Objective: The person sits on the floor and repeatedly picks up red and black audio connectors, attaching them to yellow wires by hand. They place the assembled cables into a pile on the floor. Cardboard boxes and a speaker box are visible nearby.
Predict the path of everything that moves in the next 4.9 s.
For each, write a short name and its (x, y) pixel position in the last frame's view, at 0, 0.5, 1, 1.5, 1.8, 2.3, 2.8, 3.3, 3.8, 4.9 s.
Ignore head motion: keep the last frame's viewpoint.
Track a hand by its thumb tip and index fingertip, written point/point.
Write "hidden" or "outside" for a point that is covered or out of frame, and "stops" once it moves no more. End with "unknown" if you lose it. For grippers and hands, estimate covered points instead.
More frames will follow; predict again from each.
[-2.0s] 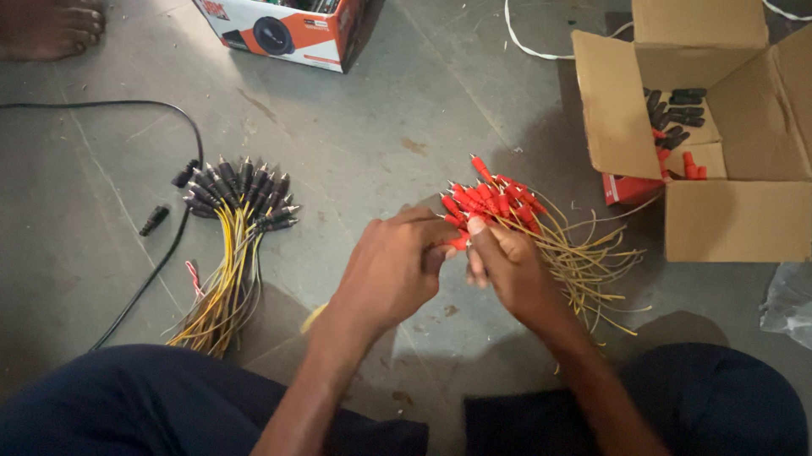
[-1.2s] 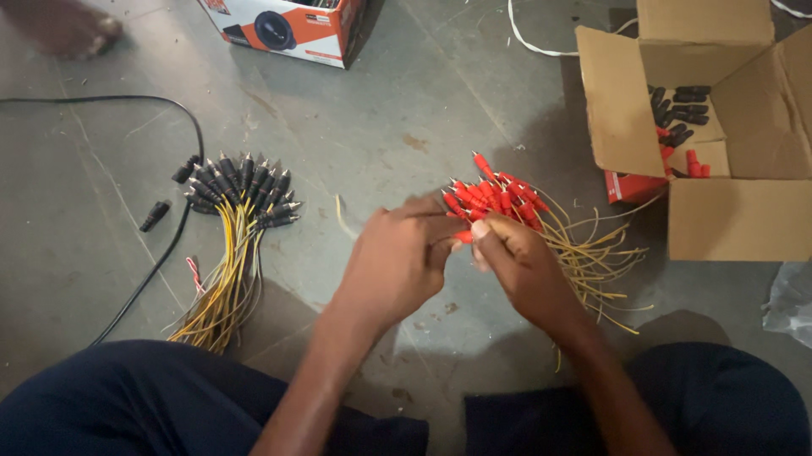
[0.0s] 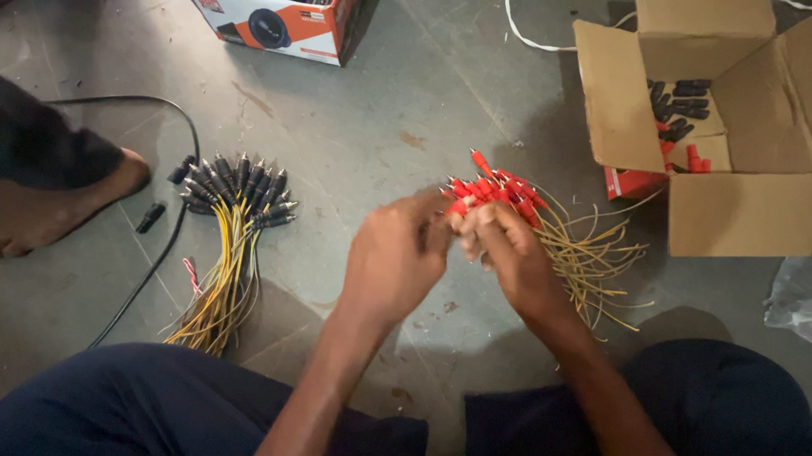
red audio connector with yellow wire: (459, 208) (487, 229) (487, 229) (487, 229) (487, 229) (487, 229) (487, 229) (487, 229) (487, 229) hidden
black audio connector with yellow wire: hidden hidden hidden hidden hidden hidden hidden hidden (254, 201) (467, 240)
left hand: (446, 223)/(450, 207) (416, 190)/(405, 187) (278, 203)/(271, 198) (261, 197)/(247, 184) (241, 196)/(232, 187) (298, 249)/(223, 217) (300, 233)/(260, 223) (281, 224)/(253, 216) (282, 225)/(270, 218) (465, 264)/(480, 226)
right hand: (482, 214)/(461, 235) (513, 209)/(506, 205) (535, 230)/(540, 201) (548, 213)/(557, 201) (546, 212)/(555, 202) (540, 221)/(545, 211) (531, 221)/(537, 215) (470, 247)/(472, 234) (311, 247)/(313, 225) (498, 232)/(493, 226)

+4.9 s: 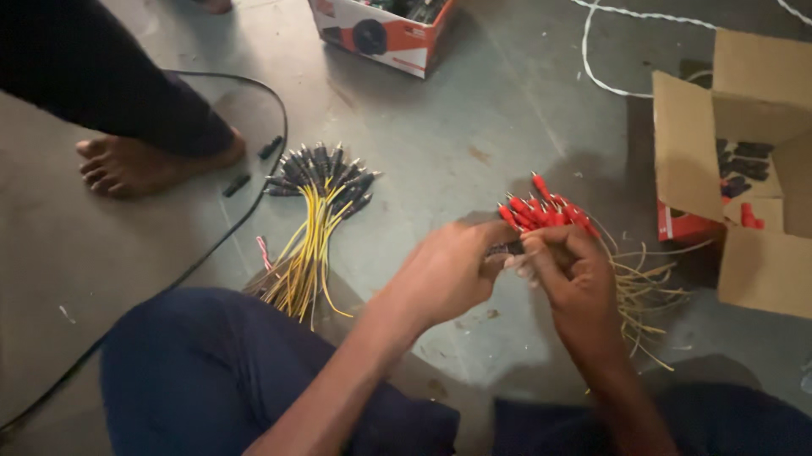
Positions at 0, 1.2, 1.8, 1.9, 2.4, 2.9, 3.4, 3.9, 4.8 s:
black audio connector with yellow wire: (505, 248) (514, 256) (518, 263) (518, 264) (521, 269) (497, 267) hidden hidden (527, 273)
left hand: (503, 266)/(519, 235) (511, 250)/(511, 242) (527, 256)/(519, 254) (527, 257)/(520, 263) (516, 250)/(509, 289) (522, 267)/(517, 268) (543, 270)/(532, 271) (537, 269)/(520, 282) (526, 257)/(512, 291)
right hand: (533, 247)/(529, 241) (528, 248)/(508, 267) (547, 242)/(517, 237) (544, 235)/(510, 244) (536, 247)/(512, 257) (532, 254)/(512, 274) (546, 246)/(520, 266) stops

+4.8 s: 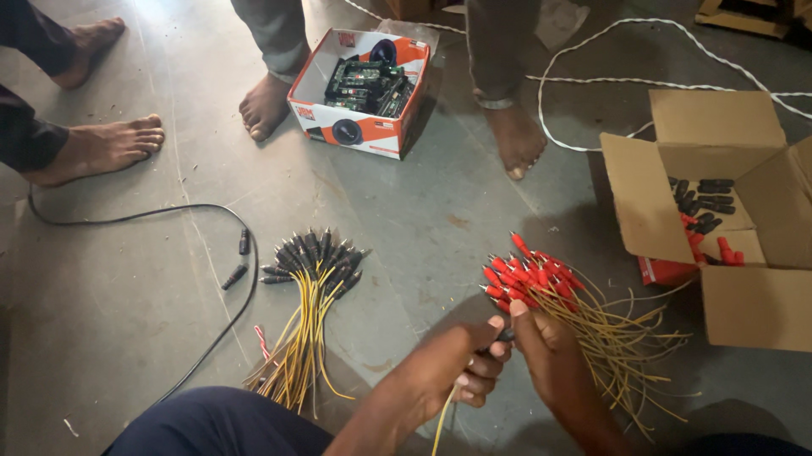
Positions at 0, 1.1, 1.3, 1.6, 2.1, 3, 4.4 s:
black audio connector with yellow wire: (505, 334) (492, 318) (495, 321) (497, 321) (495, 325) (491, 319) (499, 362)
left hand: (500, 319)/(490, 355) (485, 330)/(495, 307) (486, 334)/(497, 304) (478, 331)/(498, 311) (475, 332)/(493, 316) (477, 324)/(489, 313) (473, 371)/(470, 357)
right hand: (517, 308)/(500, 333) (514, 301)/(501, 303) (515, 311)/(512, 332) (512, 335)/(507, 341) (504, 337)/(501, 337) (502, 329)/(501, 339) (507, 355)/(517, 401)

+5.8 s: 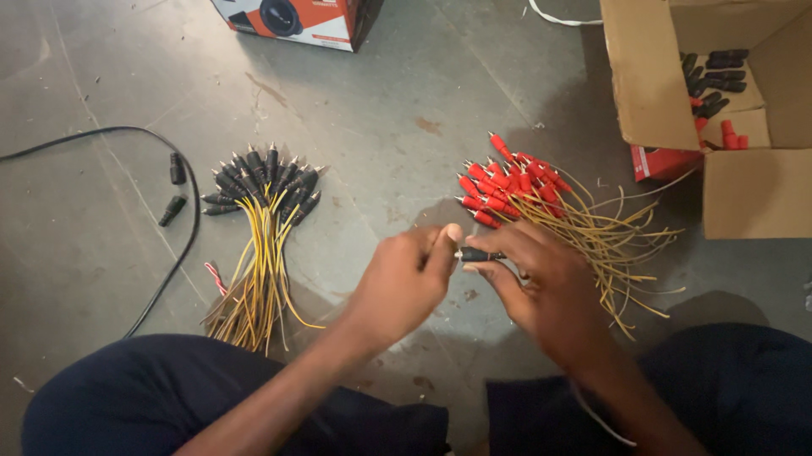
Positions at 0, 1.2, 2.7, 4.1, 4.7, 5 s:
black audio connector with yellow wire: (477, 255) (487, 254) (482, 263) (520, 197) (510, 194) (510, 194)
black audio connector with yellow wire: hidden hidden (311, 208) (317, 182) (456, 247) (480, 253)
left hand: (453, 231)/(438, 270) (471, 255)/(470, 252) (438, 275)/(458, 261) (325, 212)/(324, 213) (442, 239)/(447, 224) (461, 250)/(461, 239)
right hand: (473, 268)/(475, 242) (495, 248)/(493, 272) (480, 267)/(485, 263) (519, 226)/(517, 212) (458, 264)/(460, 262) (485, 267)/(488, 278)

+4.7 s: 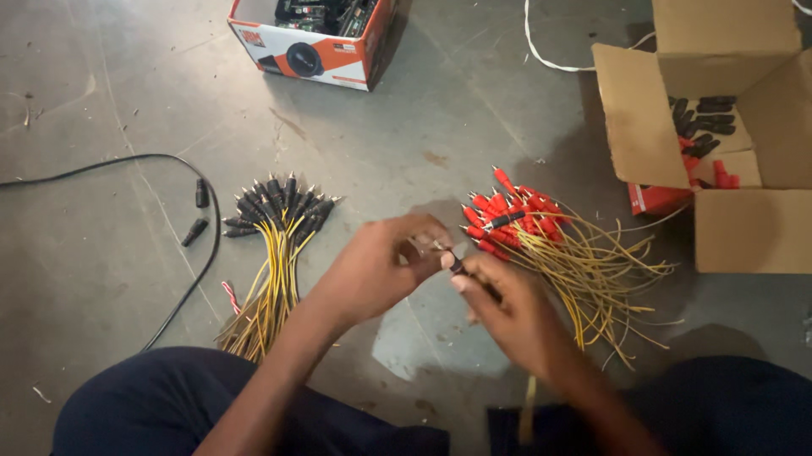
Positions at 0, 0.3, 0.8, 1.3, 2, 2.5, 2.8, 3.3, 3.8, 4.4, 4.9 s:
black audio connector with yellow wire: (455, 266) (476, 270) (484, 279) (479, 263) (482, 260) (489, 261) (492, 268) (488, 275) (477, 288) (510, 199) (506, 198)
left hand: (444, 259)/(449, 246) (460, 269)/(461, 259) (468, 286)/(466, 273) (461, 234)/(443, 285) (464, 246)/(451, 274) (472, 263)/(470, 265) (472, 266)/(473, 266) (467, 282)/(468, 274) (449, 300)/(463, 291) (306, 229)/(306, 225) (310, 225)/(315, 231)
right hand: (458, 283)/(461, 282) (483, 286)/(487, 298) (495, 285)/(510, 314) (482, 279)/(491, 255) (484, 280)/(494, 258) (506, 273)/(499, 277) (511, 262)/(485, 268) (492, 287)/(489, 272) (482, 286)/(483, 299) (520, 234)/(526, 210) (497, 251)/(499, 236)

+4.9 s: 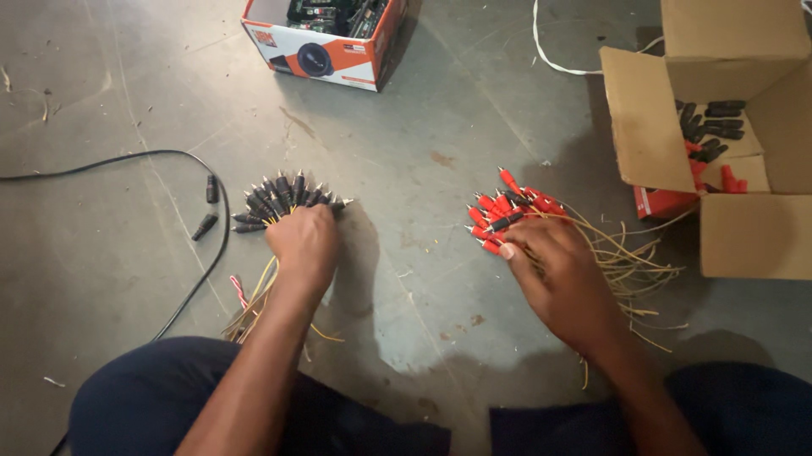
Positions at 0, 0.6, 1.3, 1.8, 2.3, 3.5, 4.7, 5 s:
black audio connector with yellow wire: hidden (360, 223) (476, 247) (497, 267) (493, 264) (483, 275) (496, 268) (498, 260)
left hand: (319, 223)/(323, 229) (350, 215)/(347, 223) (461, 245)/(461, 230) (474, 270)/(478, 254) (478, 257)/(470, 264) (468, 247)/(452, 295) (483, 257)/(466, 274) (481, 250)/(480, 254)
right hand: (507, 251)/(509, 236) (482, 277)/(486, 272) (475, 279)/(460, 275) (518, 262)/(500, 304) (502, 274)/(496, 263) (487, 288)/(487, 257) (512, 258)/(507, 296) (497, 276)/(500, 247)

